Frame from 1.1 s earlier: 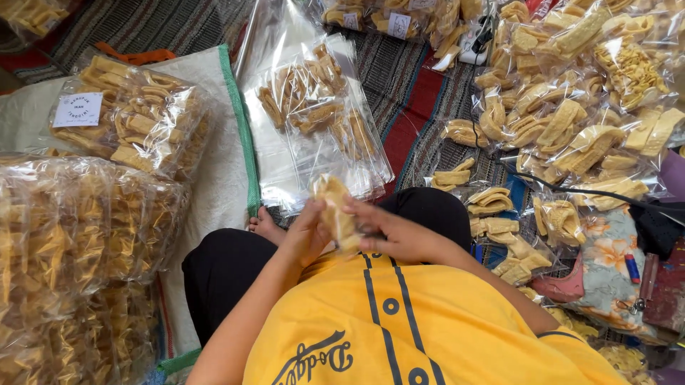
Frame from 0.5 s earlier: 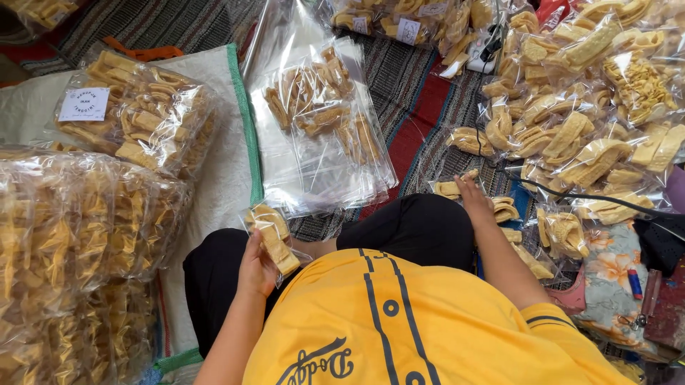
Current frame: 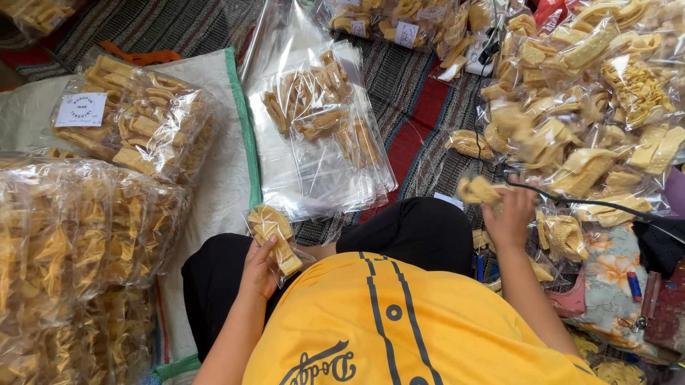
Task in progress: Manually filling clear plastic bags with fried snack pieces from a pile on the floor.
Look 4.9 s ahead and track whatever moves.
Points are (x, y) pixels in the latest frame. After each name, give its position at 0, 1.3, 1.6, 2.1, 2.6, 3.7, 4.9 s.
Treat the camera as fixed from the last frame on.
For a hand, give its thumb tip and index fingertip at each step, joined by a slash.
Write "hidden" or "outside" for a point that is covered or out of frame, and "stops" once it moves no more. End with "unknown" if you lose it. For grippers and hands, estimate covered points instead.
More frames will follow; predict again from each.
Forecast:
small clear packet of fried snacks: (275, 237) (328, 180) (352, 194) (350, 201) (359, 177) (383, 183) (359, 208)
small clear packet of fried snacks: (478, 190) (399, 159) (368, 179) (367, 214) (379, 175) (396, 167) (392, 179)
left hand: (276, 236)/(269, 225) (333, 192)/(323, 166) (349, 208)/(342, 186) (356, 228)/(355, 219) (336, 205)/(303, 188) (317, 204)/(325, 184) (351, 196)/(350, 188)
right hand: (488, 204)/(498, 194) (412, 194)/(418, 154) (379, 211)/(382, 188) (376, 207)/(359, 210) (384, 209)/(392, 184) (397, 208)/(416, 174) (413, 214)/(421, 186)

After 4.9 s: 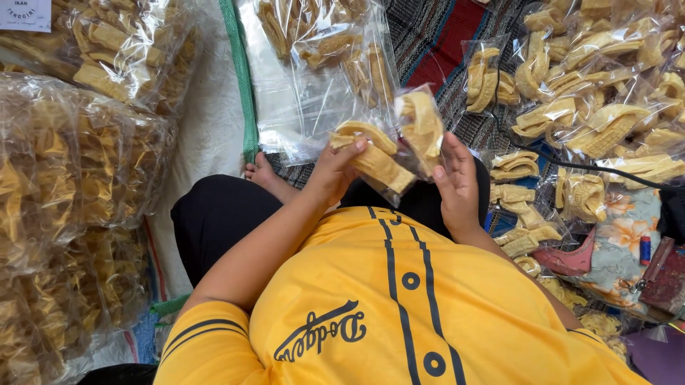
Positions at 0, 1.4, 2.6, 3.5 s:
small clear packet of fried snacks: (371, 156) (458, 170) (471, 147) (349, 87)
small clear packet of fried snacks: (421, 126) (473, 143) (481, 133) (360, 76)
large clear bag partly filled with snack packets: (326, 53) (326, 53) (332, 51) (320, 19)
left hand: (364, 143)/(361, 133) (326, 153)/(334, 144) (317, 156)/(337, 138) (335, 154)/(359, 129)
right hand: (436, 169)/(450, 136) (457, 198)/(491, 143) (477, 173)/(502, 138) (380, 97)/(376, 102)

